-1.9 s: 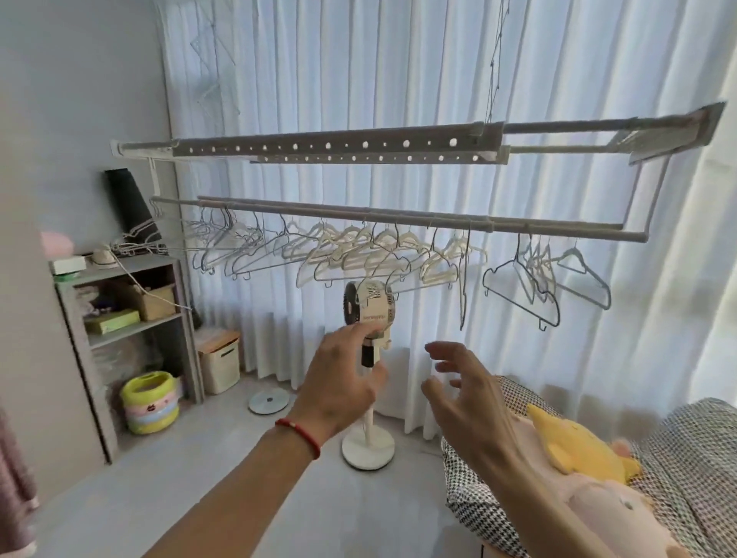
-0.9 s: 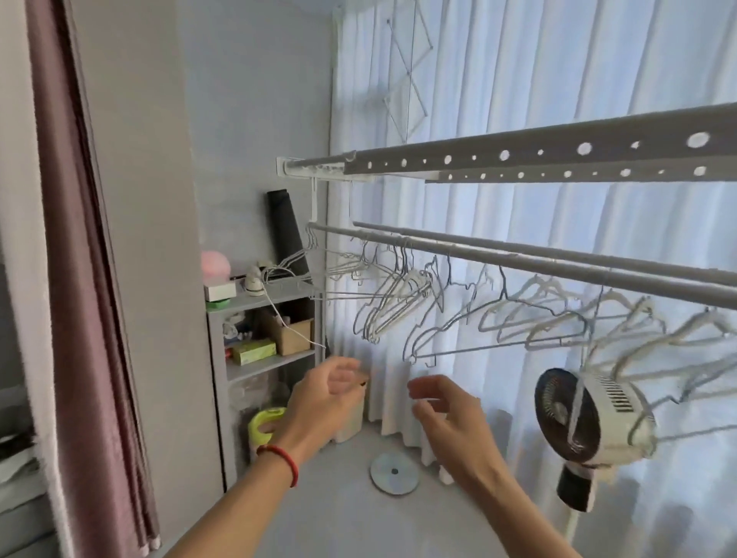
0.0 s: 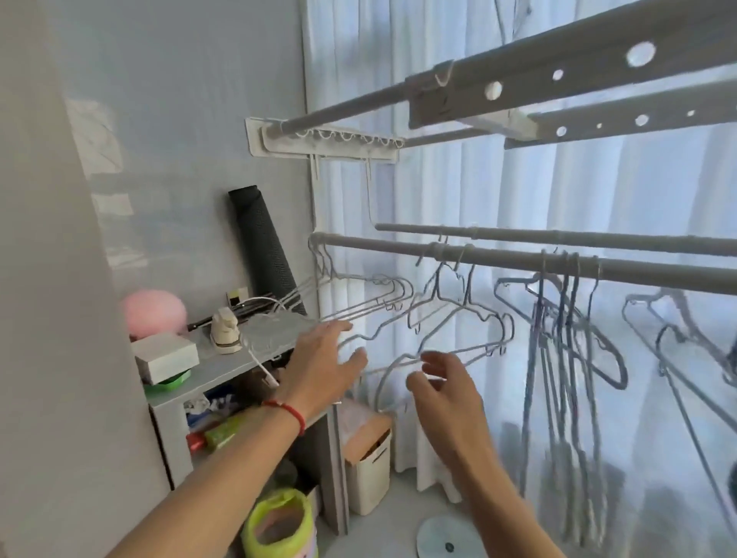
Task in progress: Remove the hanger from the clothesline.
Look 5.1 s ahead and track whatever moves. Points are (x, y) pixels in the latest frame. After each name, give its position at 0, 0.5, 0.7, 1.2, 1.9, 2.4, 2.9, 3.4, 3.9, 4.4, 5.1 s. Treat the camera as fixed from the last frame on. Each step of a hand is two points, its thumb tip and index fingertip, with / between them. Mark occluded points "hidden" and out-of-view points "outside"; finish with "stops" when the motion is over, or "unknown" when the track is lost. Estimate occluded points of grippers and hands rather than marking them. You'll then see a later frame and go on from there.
gray wire hanger: (424, 328) (401, 336) (407, 328) (410, 303) (414, 334) (399, 379) (406, 451) (380, 472) (350, 402) (311, 349) (337, 316)
gray wire hanger: (455, 339) (430, 342) (431, 343) (453, 318) (444, 351) (416, 386) (419, 459) (387, 473) (357, 404) (318, 353) (342, 319)
left hand: (364, 348)/(357, 324) (377, 353)/(386, 353) (379, 339)/(392, 347) (391, 311)/(399, 325) (405, 329)/(414, 354) (397, 372)/(413, 400) (387, 446)/(393, 430) (362, 425)/(338, 437) (349, 377)/(337, 405) (319, 312)/(323, 326) (337, 284)/(346, 297)
right hand: (413, 372)/(421, 348) (383, 333)/(429, 336) (389, 340)/(426, 341) (434, 321)/(437, 325) (418, 363)/(425, 369) (397, 378)/(393, 390) (383, 453)/(385, 462) (390, 520)/(409, 501) (343, 389)/(377, 413) (326, 362)/(324, 363) (374, 337)/(370, 335)

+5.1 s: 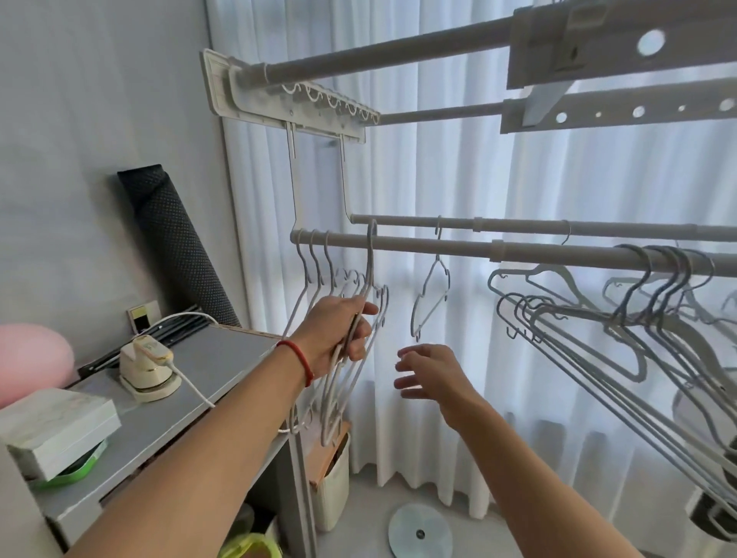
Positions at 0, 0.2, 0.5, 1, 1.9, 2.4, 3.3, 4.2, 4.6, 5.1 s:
gray wire hanger: (431, 297) (431, 297) (431, 297) (430, 296) (458, 278) (455, 346) (428, 479) (436, 352) (437, 361) (414, 347)
bunch of gray wire hangers: (628, 368) (628, 368) (628, 368) (628, 368) (628, 368) (628, 368) (628, 368) (628, 368) (623, 366) (546, 363)
left hand: (362, 300)/(374, 315) (362, 307)/(373, 322) (351, 316)/(362, 327) (355, 287)/(350, 261) (420, 318)/(431, 302) (426, 369)/(426, 340) (395, 448)/(390, 465) (427, 323)/(450, 324) (430, 336)/(447, 336) (406, 332)/(423, 328)
right hand: (408, 360)/(398, 357) (416, 358)/(406, 356) (416, 315)/(425, 329) (405, 297)/(413, 315) (444, 255)/(452, 273) (462, 344)/(469, 364) (578, 497)/(529, 513) (648, 429)/(646, 383) (639, 417)/(680, 365) (550, 356)/(527, 361)

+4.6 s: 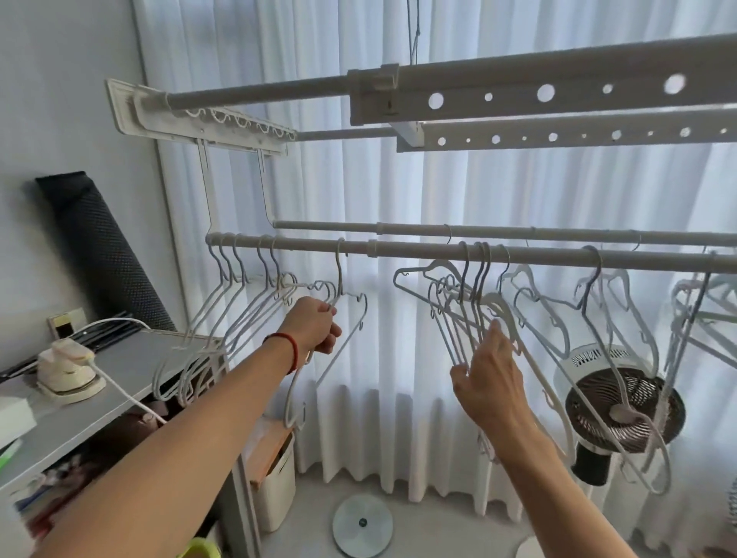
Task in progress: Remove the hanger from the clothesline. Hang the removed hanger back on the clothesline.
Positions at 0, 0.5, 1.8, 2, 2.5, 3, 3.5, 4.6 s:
gray wire hanger: (328, 339) (310, 329) (314, 320) stops
bunch of gray wire hangers: (466, 334) (413, 336) (327, 322) (341, 332) stops
gray wire hanger: (593, 368) (593, 368) (593, 368) (593, 368) (583, 357) (605, 362) (589, 382) (397, 534)
gray wire hanger: (685, 351) (685, 351) (685, 351) (685, 351) (688, 367) (726, 369) outside (430, 521)
left hand: (319, 318)/(334, 318) (300, 316)/(315, 312) (358, 317)/(365, 294) (425, 324)/(439, 313) (648, 370)/(621, 328) (674, 403)/(659, 402) (641, 428)/(593, 383) (420, 545)/outside
right hand: (463, 367)/(493, 327) (403, 326)/(389, 332) (361, 329)/(357, 330) (437, 333)/(434, 315) (650, 377)/(690, 359) (704, 400)/(678, 409) outside/(715, 439) (430, 528)/(410, 554)

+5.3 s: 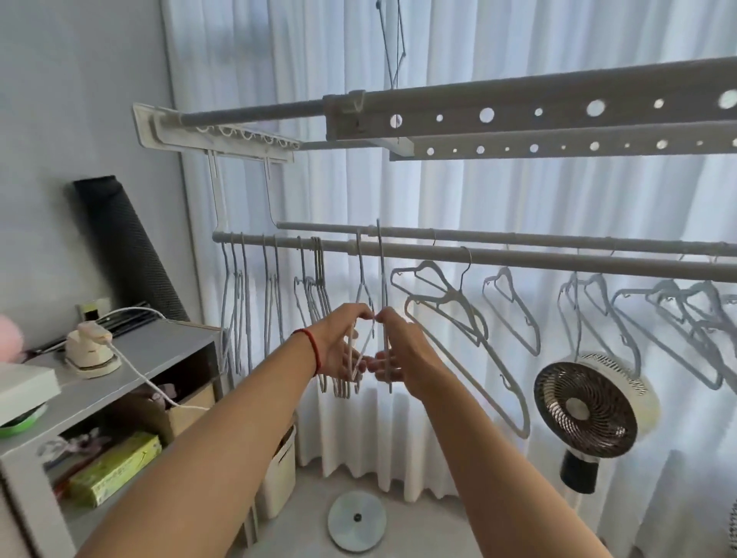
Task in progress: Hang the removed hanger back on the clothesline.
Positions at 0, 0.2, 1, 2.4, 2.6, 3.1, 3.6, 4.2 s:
gray wire hanger: (360, 316) (357, 331) (356, 324) stops
gray wire hanger: (386, 316) (378, 330) (365, 330) stops
white plastic hanger: (511, 308) (511, 308) (498, 303) (508, 407) (517, 443) (464, 488) (449, 490) (470, 452)
white plastic hanger: (435, 297) (435, 297) (435, 297) (435, 297) (435, 297) (435, 297) (437, 300) (442, 278)
left hand: (379, 321)/(365, 340) (375, 335)/(360, 352) (508, 319)/(507, 304) (486, 377)/(485, 343) (496, 403)/(499, 411) (486, 436)/(473, 458) (466, 453)/(463, 473) (489, 413)/(492, 432)
right hand: (380, 315)/(380, 335) (374, 335)/(376, 354) (510, 324)/(521, 317) (561, 426)/(554, 454) (612, 462)/(592, 496) (537, 376)/(531, 379) (467, 301)/(460, 324) (466, 280)/(459, 302)

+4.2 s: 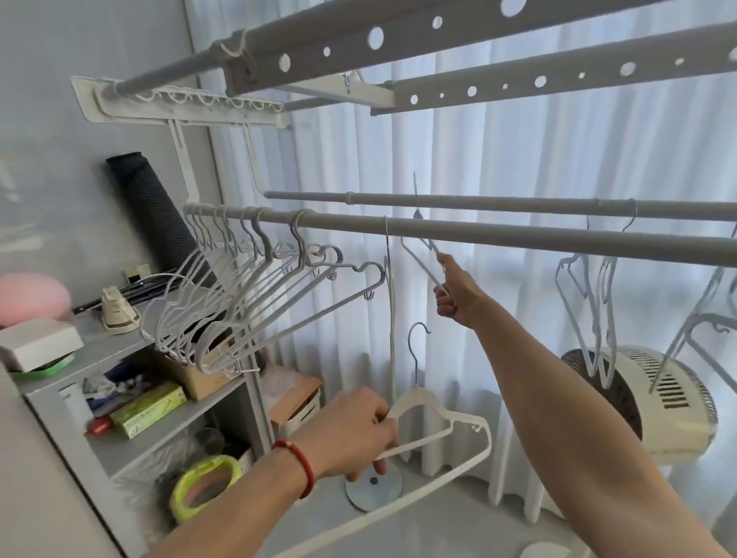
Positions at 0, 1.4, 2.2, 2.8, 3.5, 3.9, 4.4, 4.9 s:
white plastic hanger: (397, 454) (399, 424) (399, 469) (375, 370) (415, 357) (465, 355) stops
white plastic hanger: (424, 253) (428, 427) (433, 459) (406, 377) (439, 366) (487, 362) stops
white plastic hanger: (606, 316) (606, 316) (606, 316) (606, 316) (612, 301) (594, 304) (618, 294) (634, 344)
white plastic hanger: (578, 308) (578, 308) (578, 308) (578, 308) (578, 308) (578, 308) (576, 282) (578, 292)
left hand: (397, 419)/(396, 441) (454, 382)/(447, 400) (450, 424)/(441, 447) (428, 328)/(421, 343) (436, 316)/(433, 339) (491, 290)/(487, 285) (541, 326)/(524, 307) (634, 277)/(598, 257)
right hand: (437, 257)/(432, 282) (405, 477)/(391, 504) (441, 322)/(464, 278) (473, 329)/(480, 307) (569, 331)/(572, 321) (532, 297)/(553, 327) (580, 316)/(585, 339) (600, 409)/(597, 414)

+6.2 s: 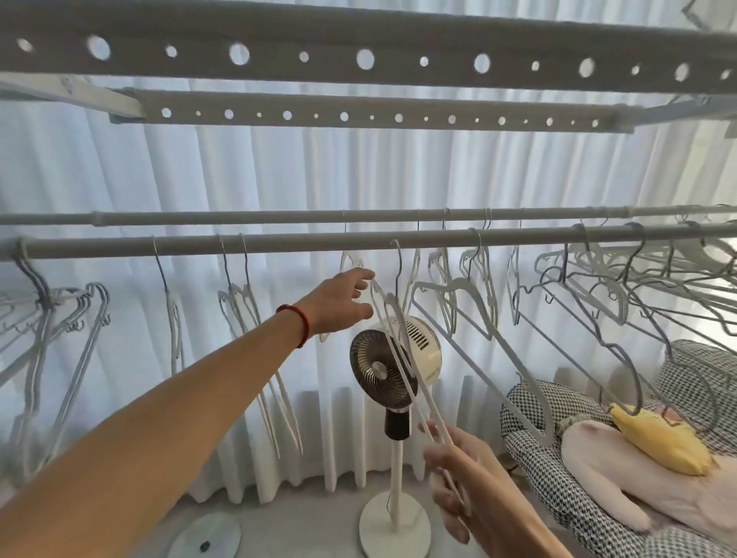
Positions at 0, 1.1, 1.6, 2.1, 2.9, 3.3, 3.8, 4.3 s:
white plastic hanger: (412, 368) (417, 339) (400, 344) (415, 352) stops
white plastic hanger: (343, 282) (347, 279) (336, 291) (328, 414) outside (307, 462) (407, 350) (321, 359)
left hand: (373, 308)/(374, 273) (311, 317)/(295, 301) (310, 274)/(311, 267) (289, 363)/(301, 364) (183, 549)/outside (192, 340)/(189, 359) (282, 364)/(282, 309) (229, 406)/(246, 350)
right hand: (420, 453)/(408, 437) (407, 412)/(370, 437) (362, 413)/(339, 432) (369, 404)/(366, 405) (366, 465)/(344, 478) (414, 486)/(415, 537) (462, 349)/(449, 378) (329, 370)/(323, 368)

